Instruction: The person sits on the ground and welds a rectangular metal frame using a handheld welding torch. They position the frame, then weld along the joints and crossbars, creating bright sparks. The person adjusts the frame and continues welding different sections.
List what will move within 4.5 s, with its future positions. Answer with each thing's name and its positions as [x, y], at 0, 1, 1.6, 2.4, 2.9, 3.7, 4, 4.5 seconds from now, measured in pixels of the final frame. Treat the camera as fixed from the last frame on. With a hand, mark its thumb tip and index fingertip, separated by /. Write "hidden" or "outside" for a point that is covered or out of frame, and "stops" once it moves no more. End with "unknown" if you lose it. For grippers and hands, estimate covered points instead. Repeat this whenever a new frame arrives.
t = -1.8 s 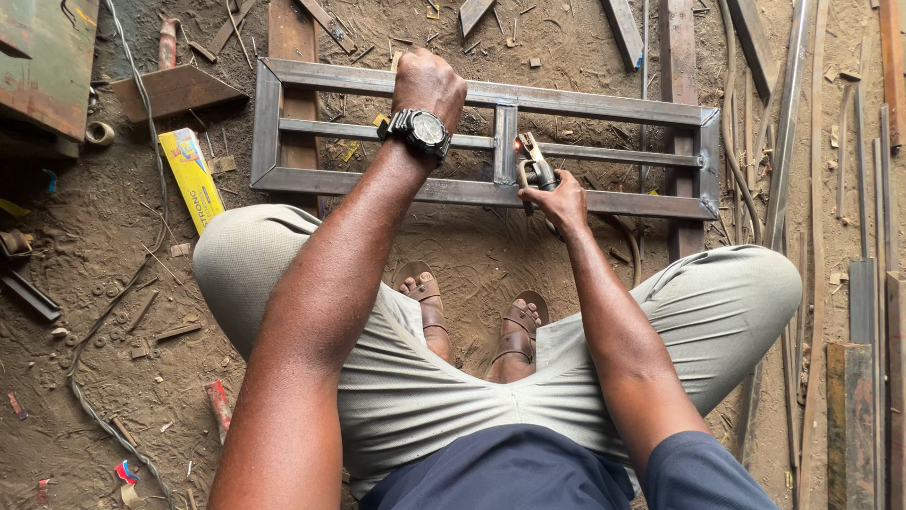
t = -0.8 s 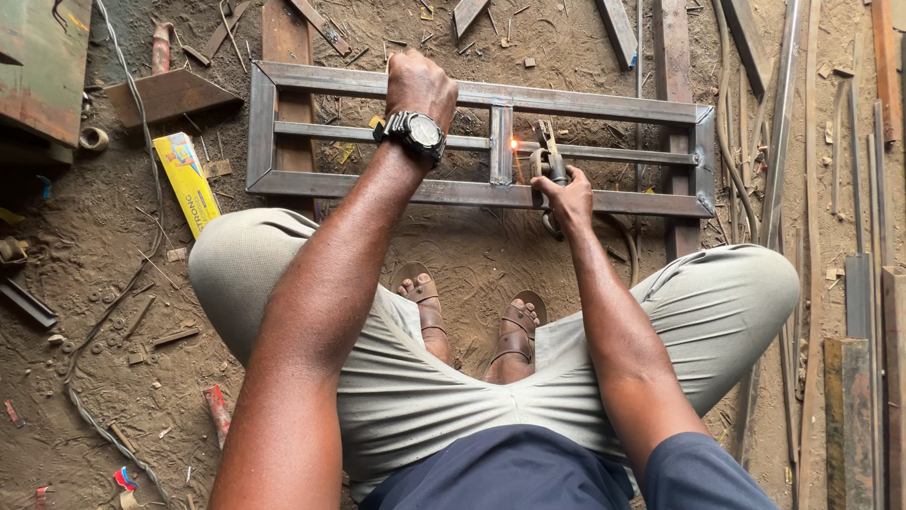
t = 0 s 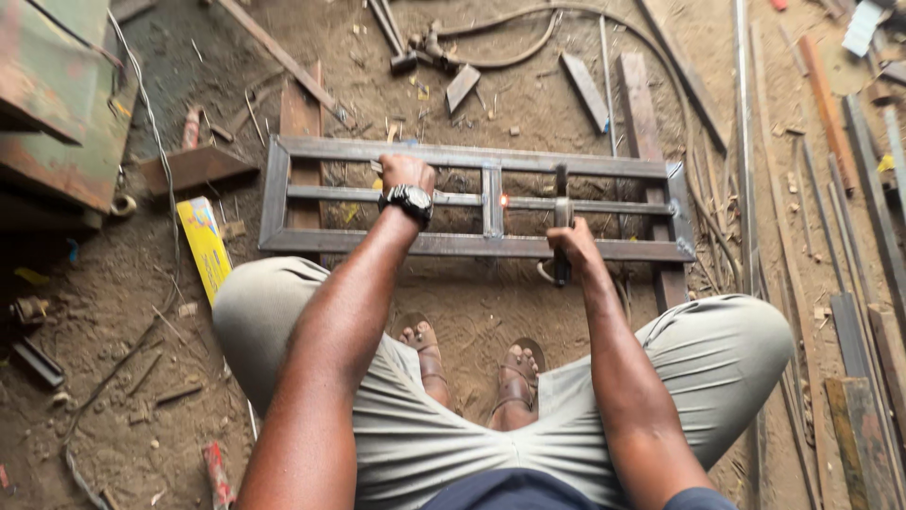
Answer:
welding electrode holder: [562, 215] [612, 153] [604, 171] [602, 179] [617, 165] [513, 105] [424, 121] [389, 158]
thin welding rod: hidden [484, 106] [524, 111] [514, 115] [438, 77] [236, 104] [131, 118] [192, 223]
thin welding rod: hidden [484, 113] [520, 127] [508, 133] [508, 95] [388, 52] [320, 107] [303, 138]
left hand: [423, 171]/[420, 177] [427, 128]/[420, 129] [446, 139]/[440, 141] [440, 135]/[432, 132] [451, 99]/[407, 89] [91, 58]/[41, 39] [57, 153]/[10, 116] [126, 252]/[129, 236]
right hand: [544, 233]/[551, 234] [610, 194]/[630, 174] [600, 210]/[606, 199] [602, 216]/[603, 183] [622, 203]/[608, 180] [504, 134]/[513, 136] [422, 180]/[442, 139] [395, 216]/[408, 156]

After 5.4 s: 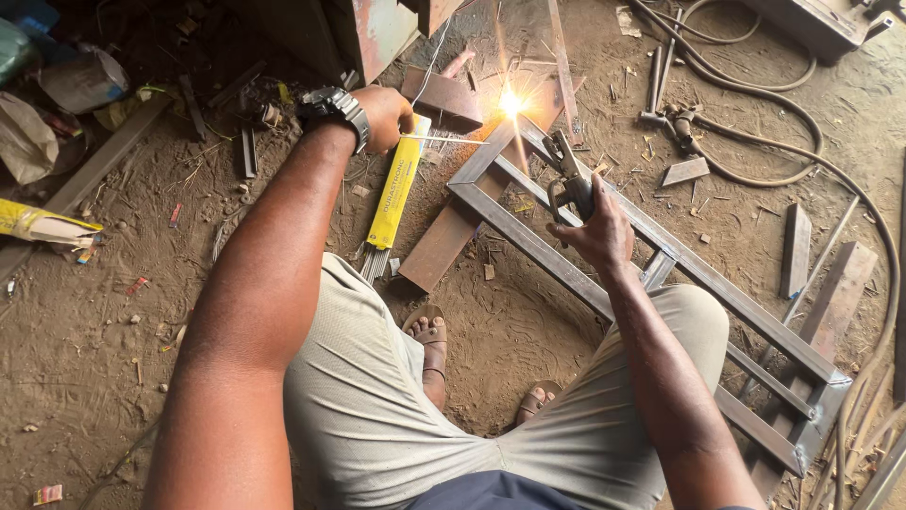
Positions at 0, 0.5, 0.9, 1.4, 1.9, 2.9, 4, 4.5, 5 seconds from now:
welding electrode holder: [573, 181] [585, 188] [594, 204] [581, 234] [578, 235] [598, 237] [582, 242] stops
thin welding rod: [531, 125] [536, 124] [544, 141] [525, 167] [522, 169] hidden [522, 175] [530, 182] [528, 172]
right hand: [550, 230]/[600, 174] [557, 234]/[611, 178] [565, 251]/[616, 199] [557, 285]/[607, 224] [552, 285]/[602, 222] [578, 279]/[614, 237] [566, 289]/[606, 229] stops

